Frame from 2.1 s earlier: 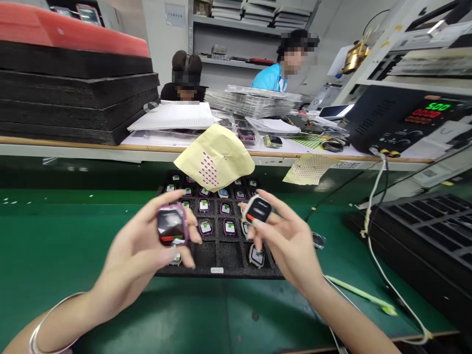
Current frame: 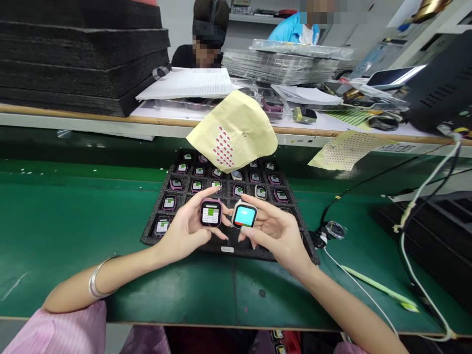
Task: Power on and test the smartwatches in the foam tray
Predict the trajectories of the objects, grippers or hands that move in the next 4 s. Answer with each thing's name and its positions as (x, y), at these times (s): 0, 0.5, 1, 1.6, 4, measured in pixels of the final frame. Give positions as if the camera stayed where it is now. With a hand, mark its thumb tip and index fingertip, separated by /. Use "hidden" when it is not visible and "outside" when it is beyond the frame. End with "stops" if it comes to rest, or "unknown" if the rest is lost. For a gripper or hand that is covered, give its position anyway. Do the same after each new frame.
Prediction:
silver smartwatch: (244, 215) (243, 220) (242, 233) (243, 234) hidden
left hand: (224, 228)/(223, 188) (226, 236)/(217, 186) (223, 236)/(224, 204) (224, 224)/(224, 200) outside
right hand: (242, 227)/(239, 193) (240, 232)/(238, 198) (244, 242)/(234, 221) (273, 232)/(267, 214) outside

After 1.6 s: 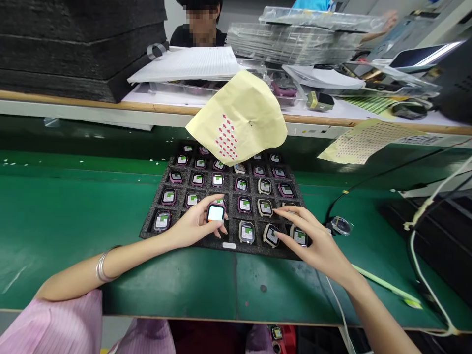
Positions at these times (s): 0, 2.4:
left hand: (226, 222)/(227, 196) outside
right hand: (279, 230)/(273, 211) outside

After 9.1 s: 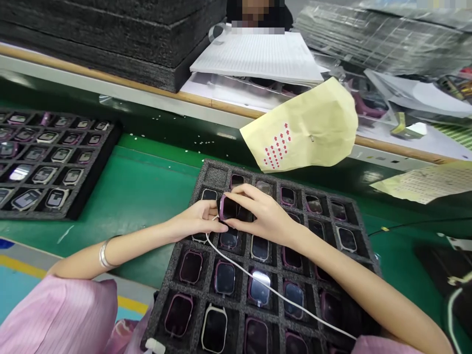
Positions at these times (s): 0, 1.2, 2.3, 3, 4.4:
black charger with white cable: (221, 213) (227, 230) (223, 213) hidden hidden
purple smartwatch: (229, 207) (234, 248) (239, 218) (226, 228) (226, 225)
left hand: (233, 228)/(234, 215) (234, 252)/(219, 223) (233, 237)/(233, 224) (235, 236)/(231, 232) (234, 232)/(233, 229)
right hand: (230, 217)/(223, 197) (239, 272)/(228, 231) (239, 231)/(235, 206) (226, 240)/(220, 215) (226, 235)/(223, 213)

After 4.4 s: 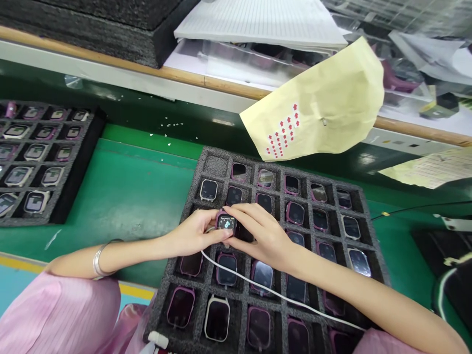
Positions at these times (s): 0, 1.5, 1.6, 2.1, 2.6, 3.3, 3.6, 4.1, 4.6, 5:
black charger with white cable: hidden hidden hidden hidden hidden hidden (238, 221) (257, 217) hidden hidden
purple smartwatch: (226, 224) (218, 167) stops
purple smartwatch: (239, 171) (241, 221) (239, 220) (239, 226) (240, 233) (244, 222) (242, 173) (245, 175) stops
purple smartwatch: (265, 178) (265, 178) (265, 178) (265, 178) (265, 178) (265, 178) (267, 178) (270, 178) (267, 222) (267, 229)
left hand: (235, 231)/(234, 226) (252, 249)/(246, 229) (254, 241)/(245, 229) (251, 232)/(244, 229) (249, 245)/(244, 245) (253, 239)/(244, 229) (255, 248)/(243, 231) (273, 245)/(264, 231) (281, 233)/(272, 230) (276, 236)/(267, 232)
right hand: (226, 235)/(223, 211) (245, 234)/(238, 211) (243, 231)/(235, 210) (240, 235)/(237, 212) (251, 241)/(242, 223) (242, 228)/(242, 204) (242, 181)/(242, 163) (266, 187)/(268, 174) (267, 232)/(262, 212) (268, 237)/(266, 218)

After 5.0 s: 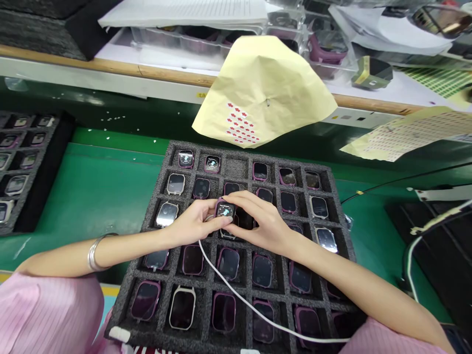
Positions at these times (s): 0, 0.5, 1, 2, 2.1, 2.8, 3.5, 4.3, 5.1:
purple smartwatch: (226, 211) (226, 213) (225, 215) (237, 169) stops
purple smartwatch: (260, 170) (260, 170) (260, 170) (264, 171) (270, 168) (243, 213) (244, 216) (250, 235) (245, 218)
left hand: (234, 218)/(230, 216) (236, 219)/(228, 218) (237, 228)/(229, 222) (256, 225)/(255, 214) (256, 228)/(254, 212) (255, 223)/(242, 222) (256, 225)/(249, 224) (258, 244)/(253, 247) (255, 227)/(249, 232)
right hand: (227, 220)/(221, 200) (225, 224)/(220, 202) (224, 226)/(221, 204) (260, 179)/(260, 166) (261, 181)/(264, 168) (245, 222)/(240, 203) (243, 226)/(240, 205) (263, 237)/(248, 218) (245, 231)/(240, 205)

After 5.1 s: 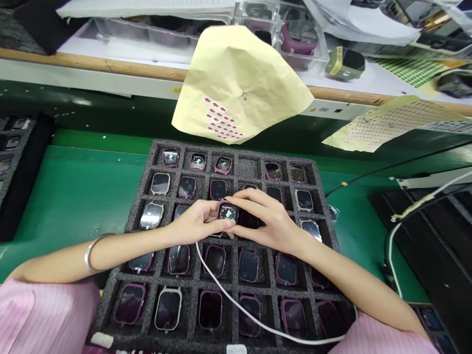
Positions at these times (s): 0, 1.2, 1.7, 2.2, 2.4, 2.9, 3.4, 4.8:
purple smartwatch: (228, 213) (255, 171) stops
purple smartwatch: (274, 170) (277, 172) (252, 222) (250, 222) (251, 223) (248, 223) (248, 225) (273, 173)
left hand: (238, 222)/(232, 227) (265, 238)/(256, 230) (266, 246)/(257, 225) (269, 231)/(253, 230) (267, 234)/(252, 231) (266, 236)/(251, 231) (266, 238)/(253, 233) (266, 245)/(261, 232)
right hand: (229, 226)/(223, 201) (274, 180)/(268, 165) (254, 232)/(250, 209) (247, 239)/(248, 210) (249, 239)/(250, 211) (248, 240)/(248, 211) (251, 244)/(248, 212) (298, 184)/(296, 169)

